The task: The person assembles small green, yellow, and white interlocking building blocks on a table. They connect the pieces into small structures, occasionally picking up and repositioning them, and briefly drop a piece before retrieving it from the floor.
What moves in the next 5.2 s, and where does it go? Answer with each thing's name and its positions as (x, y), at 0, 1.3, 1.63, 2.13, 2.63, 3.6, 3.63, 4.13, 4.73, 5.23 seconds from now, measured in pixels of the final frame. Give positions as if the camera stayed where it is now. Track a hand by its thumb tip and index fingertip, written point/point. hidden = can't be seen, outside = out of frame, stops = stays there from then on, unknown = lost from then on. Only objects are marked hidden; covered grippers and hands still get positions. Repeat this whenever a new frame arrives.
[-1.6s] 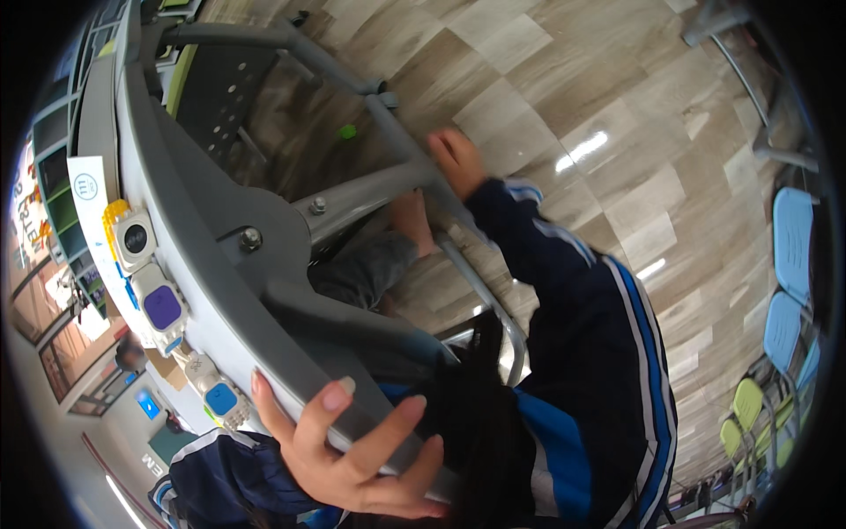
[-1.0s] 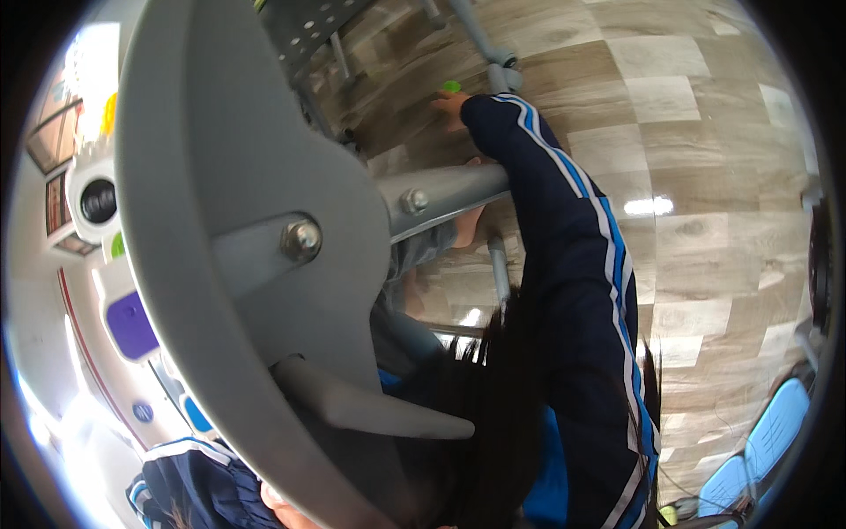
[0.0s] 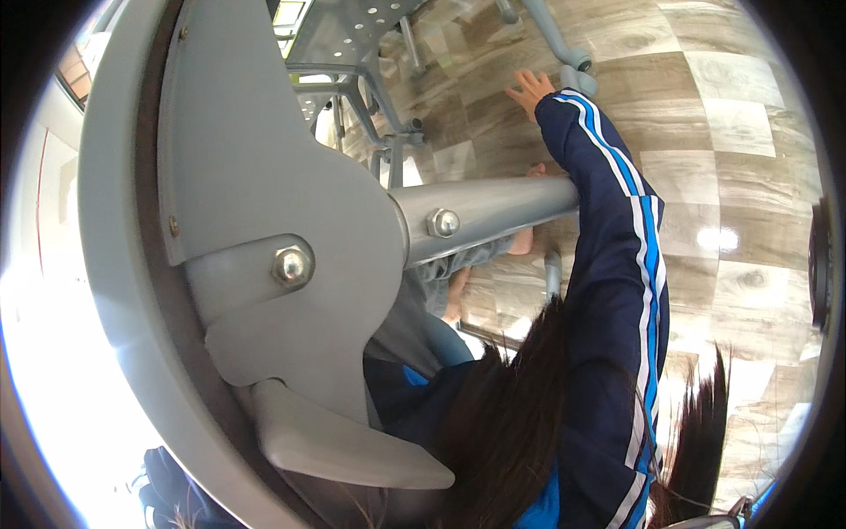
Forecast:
green studded block: hidden hidden (710, 407) (213, 422) (263, 352) (249, 360) stops
yellow studded block: hidden hidden hidden (202, 381) (278, 345) (278, 338) (279, 338) (275, 342) (286, 349) (282, 350)
white square connector plate: hidden hidden hidden hidden hidden (241, 162) (241, 162) (203, 182) (248, 363) (257, 362)
left hand: outside outside outside (188, 345)/(171, 336) (276, 359)/(252, 339) (273, 353)/(253, 334) (273, 353)/(253, 333) (274, 355)/(246, 335) (279, 366)/(260, 345) (275, 366)/(256, 346)
right hand: (524, 108)/(511, 86) (660, 330)/(669, 330) (705, 407)/(716, 401) (214, 430)/(169, 430) (267, 347)/(244, 321) (241, 169)/(240, 155) (240, 168)/(238, 154) (205, 187)/(198, 176) (257, 378)/(243, 368) (263, 376)/(253, 370)

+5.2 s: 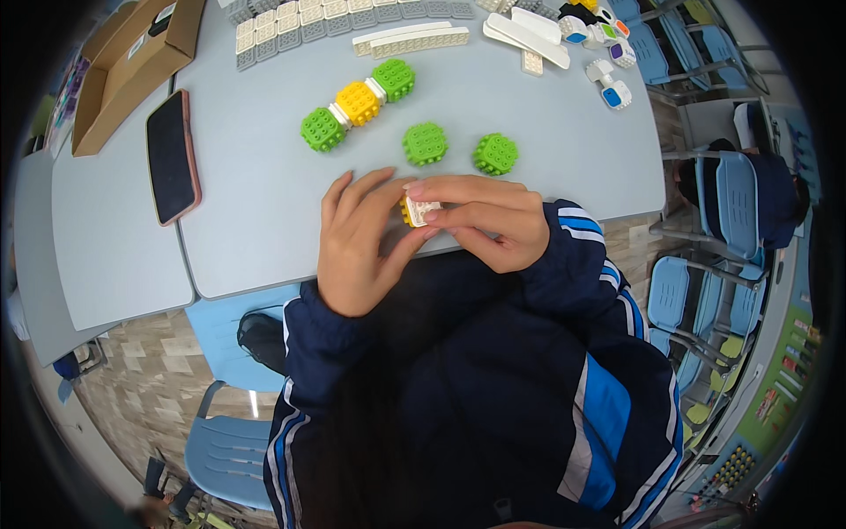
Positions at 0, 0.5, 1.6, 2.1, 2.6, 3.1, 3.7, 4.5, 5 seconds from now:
green studded block: (424, 143) (424, 143) (424, 143) (424, 143) (424, 143) (452, 204) (410, 194) (421, 210) (421, 229)
yellow studded block: (411, 209) (416, 210) (420, 238) (412, 213) (405, 229) (417, 295) (406, 280) (433, 285) (431, 297)
white square connector plate: (422, 210) (426, 214) (431, 248) (415, 235) (398, 218) (414, 253) (409, 236) (427, 240) (426, 256)
left hand: (424, 227)/(410, 185) (423, 242)/(408, 194) (418, 260)/(399, 191) (417, 251)/(389, 191) (412, 244)/(390, 197) (426, 290)/(413, 245) (409, 291)/(409, 226) (451, 326)/(403, 167) (445, 323)/(407, 193)
right hand: (453, 220)/(434, 217) (464, 222)/(443, 204) (425, 254)/(405, 189) (420, 265)/(402, 176) (433, 185)/(442, 119) (458, 232)/(469, 171) (419, 295)/(415, 160) (402, 288)/(405, 184) (402, 298)/(404, 201)

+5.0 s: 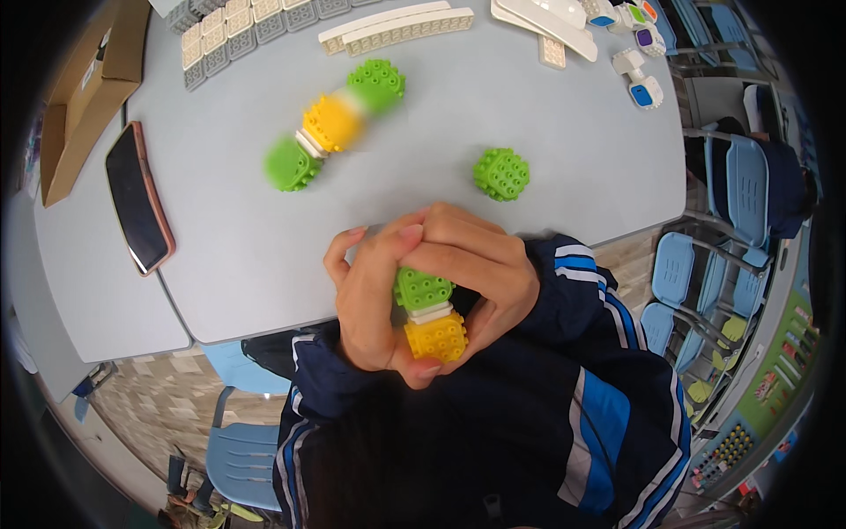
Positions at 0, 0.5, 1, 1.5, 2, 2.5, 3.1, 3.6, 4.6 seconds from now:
green studded block: (423, 286) (398, 257) (406, 257) (404, 269) (358, 278) (386, 262) (396, 262) (394, 261) hidden
yellow studded block: (436, 336) (414, 308) (421, 309) (419, 316) (402, 235) (416, 216) (424, 214) (427, 219) hidden
white square connector plate: (430, 312) (406, 281) (416, 282) (413, 294) (378, 259) (402, 242) (411, 239) (409, 240) hidden
white square connector plate: outside outside outside outside outside outside outside outside (428, 247)
left hand: (453, 384)/(404, 229) (443, 367)/(367, 188) (438, 342)/(396, 207) (438, 362)/(371, 189) (406, 289)/(354, 232) (410, 255)/(381, 220) (424, 253)/(390, 203) (417, 254)/(396, 198) (442, 257)/(415, 204)
right hand: (406, 355)/(401, 255) (398, 330)/(376, 219) (407, 312)/(390, 231) (403, 321)/(377, 247) (434, 252)/(448, 167) (501, 82)/(480, 44) outside outside (441, 272)/(424, 238)

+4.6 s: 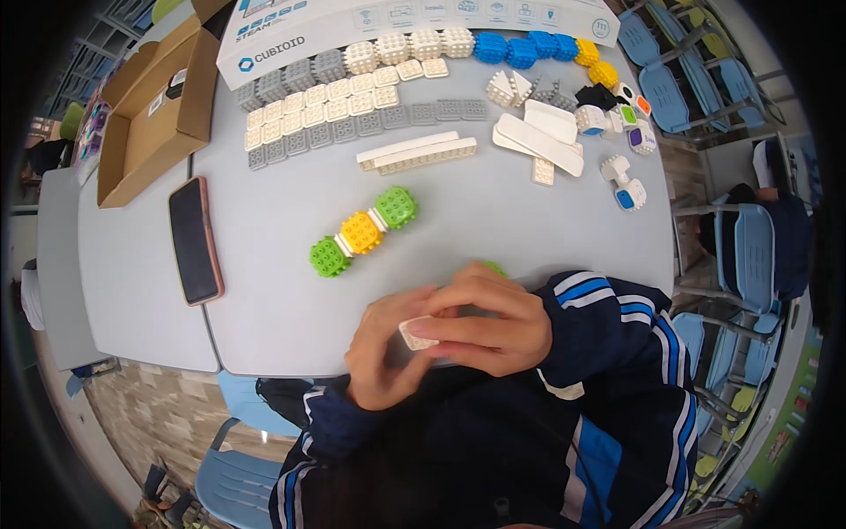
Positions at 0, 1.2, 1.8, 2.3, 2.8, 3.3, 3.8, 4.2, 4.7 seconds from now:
yellow studded block: hidden (422, 336) (399, 328) (401, 322) (398, 325) (396, 324) (403, 330) (403, 325) (391, 329)
white square connector plate: (418, 333) (425, 327) (397, 307) (393, 303) (395, 308) (395, 307) (407, 313) (402, 309) (392, 311)
left hand: (438, 340)/(418, 299) (432, 352)/(416, 297) (402, 339)/(390, 291) (399, 334)/(385, 281) (392, 331)/(386, 286) (393, 329)/(386, 286) (397, 330)/(397, 292) (395, 326)/(389, 284) (385, 328)/(385, 289)
right hand: (431, 351)/(417, 326) (439, 326)/(433, 315) (432, 354)/(410, 293) (421, 357)/(402, 290) (423, 342)/(406, 296) (424, 351)/(405, 298) (425, 354)/(412, 299) (418, 357)/(411, 296) (414, 364)/(403, 308)

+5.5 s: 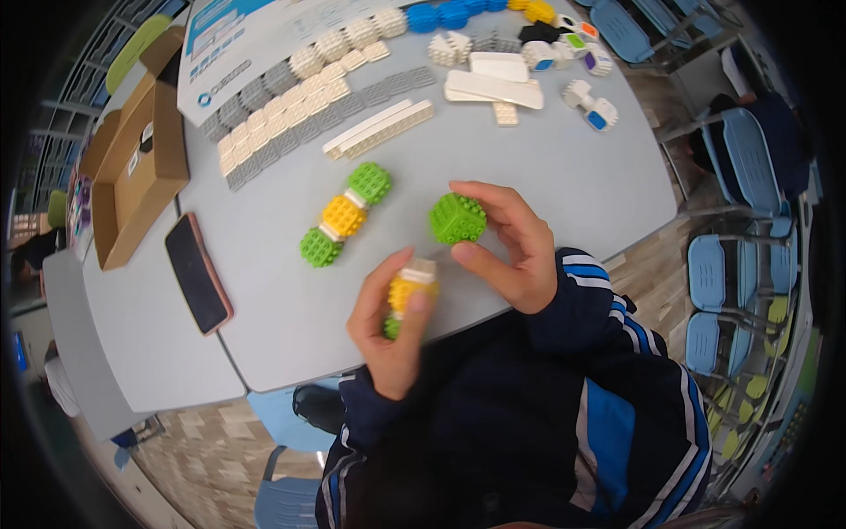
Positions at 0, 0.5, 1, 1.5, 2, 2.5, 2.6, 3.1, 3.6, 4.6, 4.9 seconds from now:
green studded block: (456, 220) (431, 249) (424, 257) (421, 260) (426, 275) (417, 277) (420, 277) (399, 284) (424, 289) (413, 248) (413, 243)
green studded block: (393, 325) (401, 330) (395, 333) (393, 333) (412, 342) (429, 352) (428, 352) (441, 365) (469, 346) (451, 324) (449, 321)
yellow studded block: (411, 291) (418, 298) (412, 303) (410, 302) (424, 317) (426, 316) (428, 317) (424, 326) (449, 321) (434, 290) (431, 286)
white square connector plate: hidden (409, 321) (403, 324) (399, 323) hidden hidden hidden (433, 350) (461, 335) (442, 309) (441, 306)
white square connector plate: (420, 270) (430, 283) (425, 286) (419, 286) (428, 302) (422, 305) (421, 305) (414, 308) (439, 308) (425, 274) (423, 270)
left hand: (415, 292)/(389, 248) (441, 301)/(402, 247) (431, 300)/(400, 252) (428, 301)/(389, 244) (433, 318)/(399, 242) (424, 295)/(408, 247) (424, 296)/(411, 244) (459, 413)/(376, 250) (480, 370)/(447, 242) (453, 267)/(417, 242) (461, 345)/(423, 242)
right hand: (454, 257)/(451, 193) (440, 286)/(426, 218) (432, 313)/(419, 227) (430, 360)/(413, 219) (421, 343)/(415, 247) (421, 350)/(405, 254) (420, 348)/(408, 254) (452, 381)/(376, 244) (482, 366)/(405, 256) (420, 301)/(405, 226) (389, 237)/(418, 184)

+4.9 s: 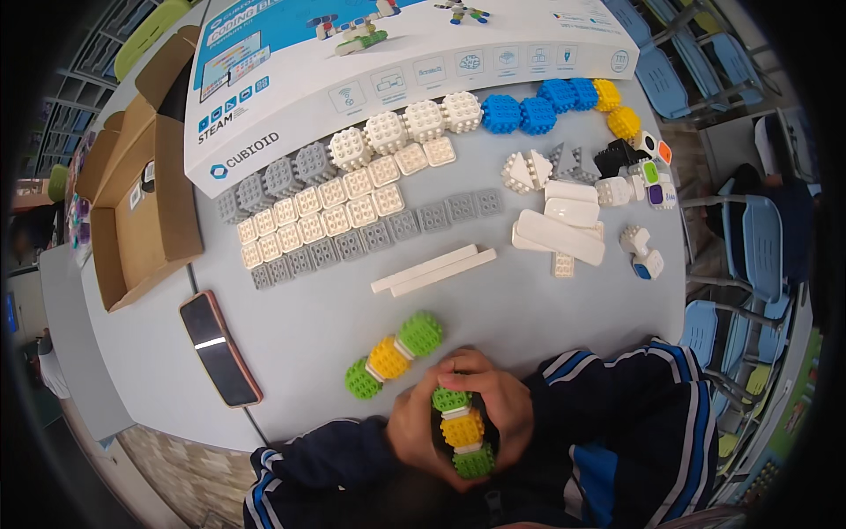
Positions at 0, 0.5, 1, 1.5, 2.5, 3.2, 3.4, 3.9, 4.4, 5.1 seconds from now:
green studded block: (452, 398) (453, 387) (498, 336) (464, 321) (439, 348) (448, 341) (443, 333) (430, 324) (416, 321) (411, 310)
green studded block: (473, 460) (475, 452) (485, 420) (457, 393) (410, 410) (407, 399) (411, 393) (439, 392) (439, 384) (442, 370)
yellow studded block: (461, 428) (464, 418) (491, 382) (456, 360) (422, 380) (427, 371) (426, 364) (436, 359) (428, 354) (427, 340)
white square connector plate: (468, 447) (470, 437) (487, 402) (457, 377) (416, 396) (415, 386) (418, 380) (437, 376) (434, 369) (435, 355)
white square connector plate: (456, 413) (458, 401) (494, 361) (455, 342) (431, 364) (437, 355) (434, 349) (432, 341) (422, 337) (417, 325)
green-yellow-green block chain: (390, 357) (390, 357) (390, 357) (403, 359) (389, 367) (394, 367) (393, 361) (401, 373) (393, 370) (393, 361)
left hand: (475, 457)/(452, 360) (484, 455)/(451, 353) (438, 402)/(401, 393) (405, 370)/(387, 342) (379, 384)/(367, 353) (380, 386)/(372, 357) (389, 382)/(371, 355) (440, 399)/(390, 365) (439, 393)/(391, 362) (426, 385)/(394, 361)
right hand: (433, 397)/(470, 367) (434, 444)/(451, 378) (464, 421)/(489, 356) (450, 411)/(437, 338) (452, 389)/(431, 341) (459, 361)/(449, 326) (457, 346)/(447, 311) (460, 336)/(448, 309) (456, 338)/(436, 309) (460, 383)/(426, 330)

